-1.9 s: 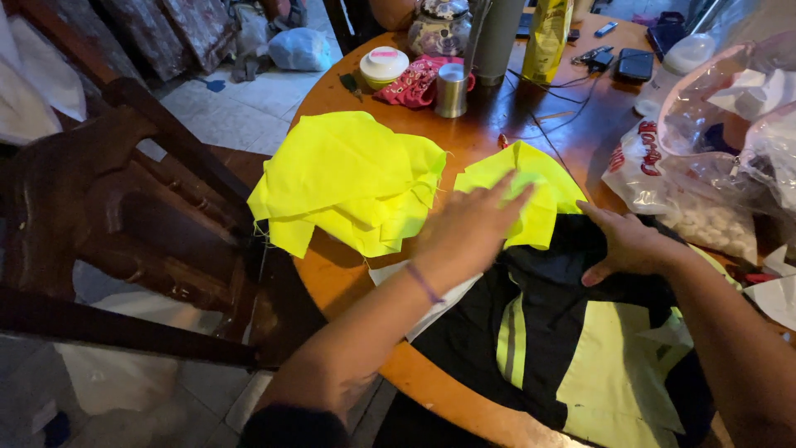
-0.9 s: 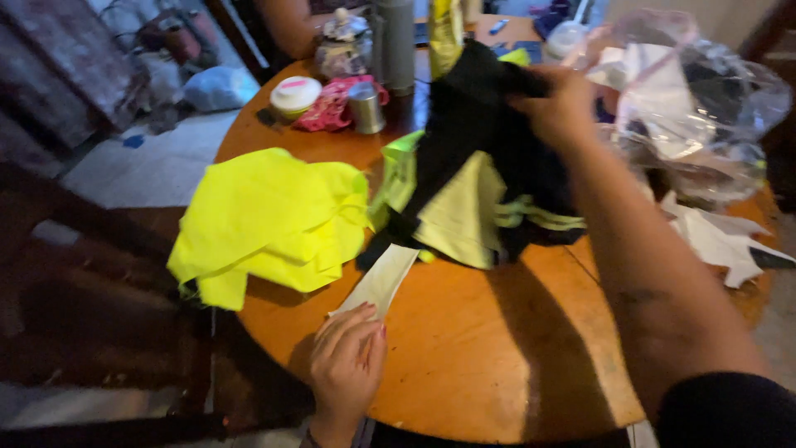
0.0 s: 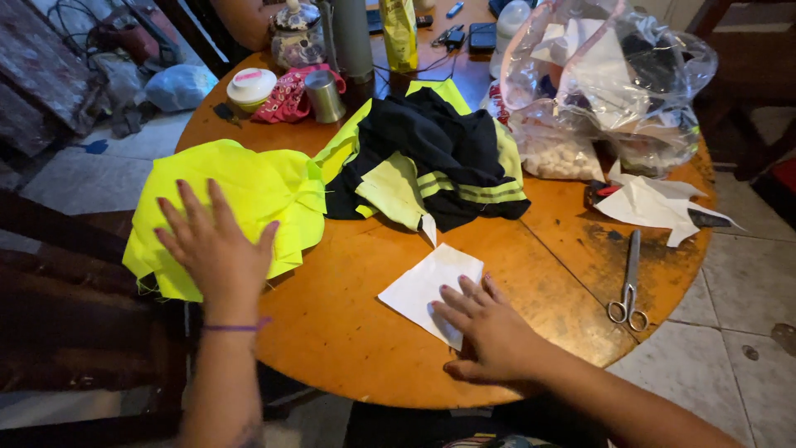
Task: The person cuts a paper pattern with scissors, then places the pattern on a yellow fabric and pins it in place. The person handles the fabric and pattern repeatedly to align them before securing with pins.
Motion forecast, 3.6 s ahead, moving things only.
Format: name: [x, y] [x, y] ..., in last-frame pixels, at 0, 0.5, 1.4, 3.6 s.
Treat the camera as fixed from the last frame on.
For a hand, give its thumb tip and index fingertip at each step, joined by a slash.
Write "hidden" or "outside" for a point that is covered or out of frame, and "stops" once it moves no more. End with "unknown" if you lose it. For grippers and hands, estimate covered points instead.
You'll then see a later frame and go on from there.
neon yellow fabric: [243, 205] [247, 205] [343, 245] [391, 254]
white paper pattern: [433, 290] [447, 290] [577, 296] [509, 257]
left hand: [275, 224]/[209, 183] [222, 192]/[218, 176] [500, 426]/[506, 379] [276, 250]/[253, 239]
right hand: [447, 372]/[433, 304] [452, 327]/[465, 324] [609, 296]/[617, 290] [624, 224]/[632, 198]

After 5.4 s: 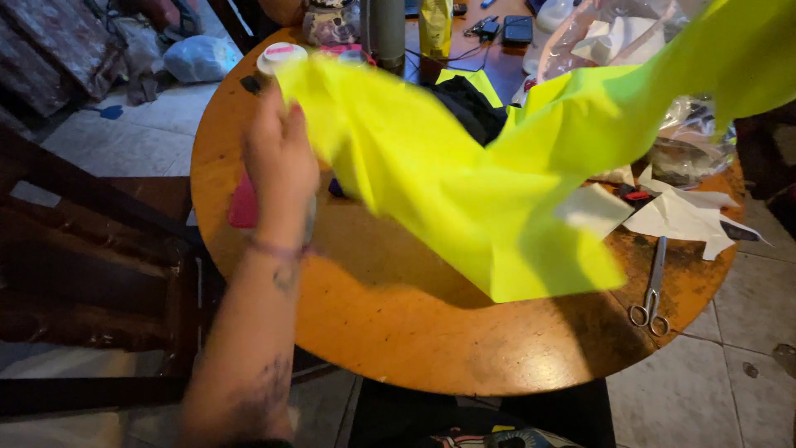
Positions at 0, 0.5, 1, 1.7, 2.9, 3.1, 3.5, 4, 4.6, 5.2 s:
neon yellow fabric: [485, 180] [471, 177] [456, 173] [431, 171] [431, 171] [431, 171] [431, 171] [433, 164] [430, 172] [435, 167]
white paper pattern: [595, 209] [595, 209] [595, 209] [569, 215] [447, 267] [445, 266] [450, 273] [453, 271] [448, 274] [458, 269]
left hand: [302, 114]/[307, 95] [454, 217]/[444, 173] [484, 395]/[489, 309] [489, 384]/[486, 310] [412, 276]/[399, 250] [410, 276]/[399, 248] [400, 267]/[395, 233] [405, 236]/[397, 198] [367, 262]/[365, 239] [468, 311]/[466, 277]

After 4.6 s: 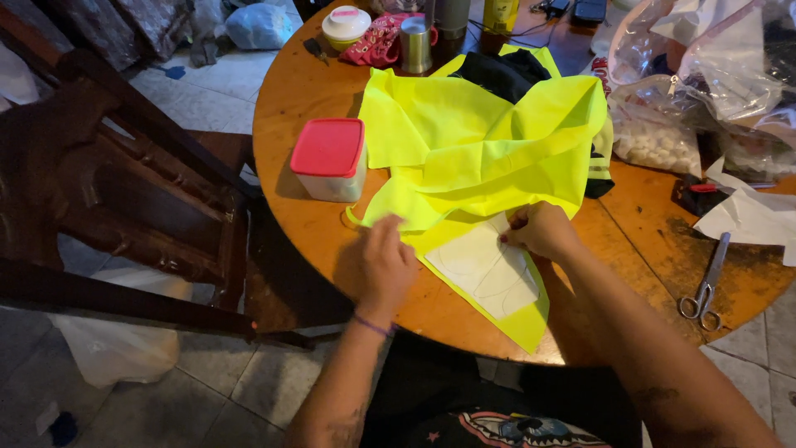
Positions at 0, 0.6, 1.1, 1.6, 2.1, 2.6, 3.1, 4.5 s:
white paper pattern: [484, 266] [494, 263] [501, 263] stops
left hand: [403, 244]/[403, 221] [501, 306]/[502, 272] [500, 306]/[503, 275] [500, 307]/[502, 274] [498, 307]/[502, 271] [508, 297]/[496, 261] [538, 304]/[517, 239] [525, 295]/[509, 234]
right hand: [505, 238]/[510, 228] [503, 242]/[507, 233] [503, 234]/[508, 228] [523, 252]/[521, 249] [537, 307]/[532, 289] [522, 303]/[522, 278] [529, 311]/[527, 293] [530, 314]/[528, 297]

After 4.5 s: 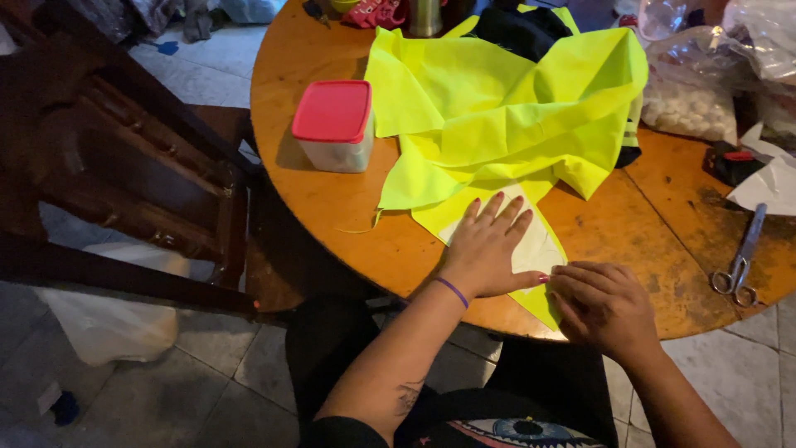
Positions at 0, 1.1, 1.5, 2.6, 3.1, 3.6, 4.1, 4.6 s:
neon yellow fabric: [504, 122] [504, 122] [504, 122] hidden [576, 179] [566, 184] [539, 171] [517, 178]
white paper pattern: [522, 236] [514, 240] [490, 248] [488, 312] [480, 229] [466, 231] stops
left hand: [548, 278]/[530, 214] [495, 213]/[483, 207] [464, 226]/[455, 220] [479, 267]/[489, 226] [491, 292]/[480, 226] [532, 376]/[533, 349] [493, 323]/[489, 328] [472, 304]/[457, 265]
right hand: [552, 298]/[549, 279] [555, 299]/[551, 286] [552, 230]/[546, 215] unknown

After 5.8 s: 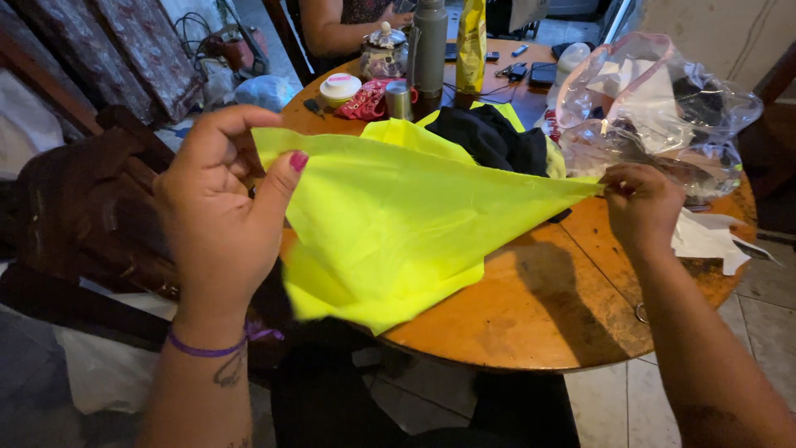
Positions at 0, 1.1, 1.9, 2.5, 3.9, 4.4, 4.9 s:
neon yellow fabric: [410, 218] [534, 268] [536, 261] [532, 259] [532, 258] [571, 259] [604, 238]
white paper pattern: [445, 252] [445, 252] [445, 252] [445, 252] [445, 252] [427, 260] [403, 271]
left hand: [301, 154]/[280, 127] [599, 223]/[605, 212] [580, 189]/[577, 183] [591, 177]/[593, 170] [476, 301]/[476, 304] [426, 226]/[439, 204] [418, 115]/[426, 97]
right hand: [613, 191]/[602, 177] [627, 232]/[644, 222] [640, 275]/[636, 261] [665, 299]/[663, 266] [662, 283]/[662, 283] [790, 253]/[792, 224] outside

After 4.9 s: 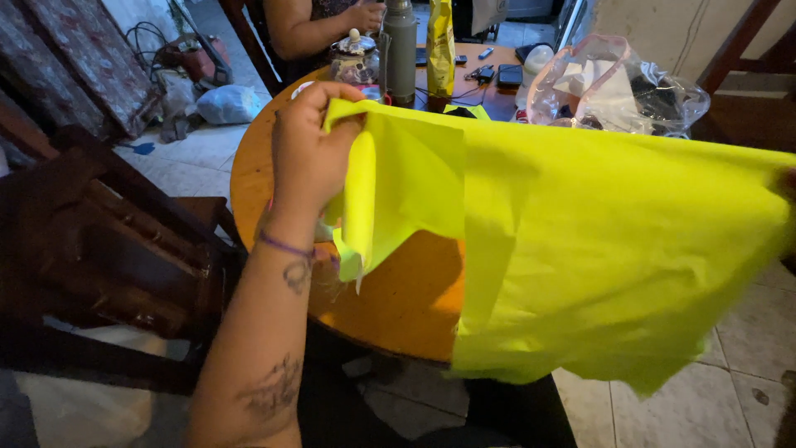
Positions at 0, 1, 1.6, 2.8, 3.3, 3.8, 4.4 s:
neon yellow fabric: [547, 230] [485, 280] [487, 295] [487, 234] [512, 209] [454, 232] [490, 250]
white paper pattern: [359, 276] [379, 244] [379, 244] [379, 244] [379, 244] [379, 244] [410, 248]
left hand: [360, 123]/[365, 105] [473, 319]/[445, 299] [451, 318]/[458, 292] [474, 168]/[466, 155] [544, 231]/[513, 184] [529, 308]/[549, 268] [421, 249]/[390, 220]
right hand: [758, 168]/[746, 146] [600, 319]/[605, 275] [659, 349]/[647, 312] [595, 192]/[600, 201] [631, 199]/[639, 201] [526, 240]/[518, 214] [500, 192]/[496, 203]

